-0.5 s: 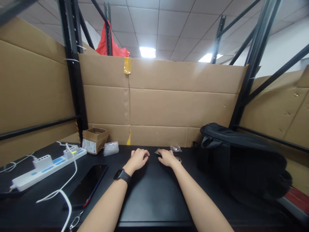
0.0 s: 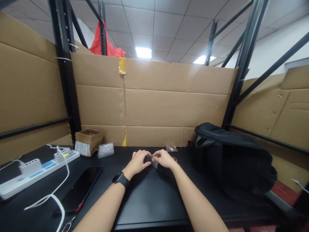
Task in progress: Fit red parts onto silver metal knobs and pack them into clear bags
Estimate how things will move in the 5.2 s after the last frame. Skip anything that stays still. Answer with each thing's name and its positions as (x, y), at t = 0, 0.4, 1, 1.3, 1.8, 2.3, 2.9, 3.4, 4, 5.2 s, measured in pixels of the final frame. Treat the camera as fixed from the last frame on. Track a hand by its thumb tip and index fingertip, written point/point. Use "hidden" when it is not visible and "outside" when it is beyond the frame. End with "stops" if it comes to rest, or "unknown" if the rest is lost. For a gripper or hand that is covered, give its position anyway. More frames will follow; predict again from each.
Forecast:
small clear plastic bag: (154, 162) (154, 163) (158, 152) (154, 145) (151, 150) (151, 154) (148, 149) (107, 146) (109, 146) (110, 147)
left hand: (150, 163)/(152, 158) (148, 160)/(152, 157) (150, 159)/(151, 160) (152, 154)/(148, 147) (148, 151)/(145, 143) (142, 152)/(143, 143) (144, 151)/(149, 150) (109, 147)/(109, 150) (116, 148)/(111, 150) (146, 154)/(147, 155)
right hand: (154, 158)/(152, 159) (158, 159)/(153, 154) (160, 146)/(160, 142) (162, 144)/(164, 139) (154, 151)/(155, 144) (156, 149)/(155, 149) (153, 148)/(153, 147) (151, 152)/(152, 150) (150, 167)/(148, 154) (147, 154)/(150, 149)

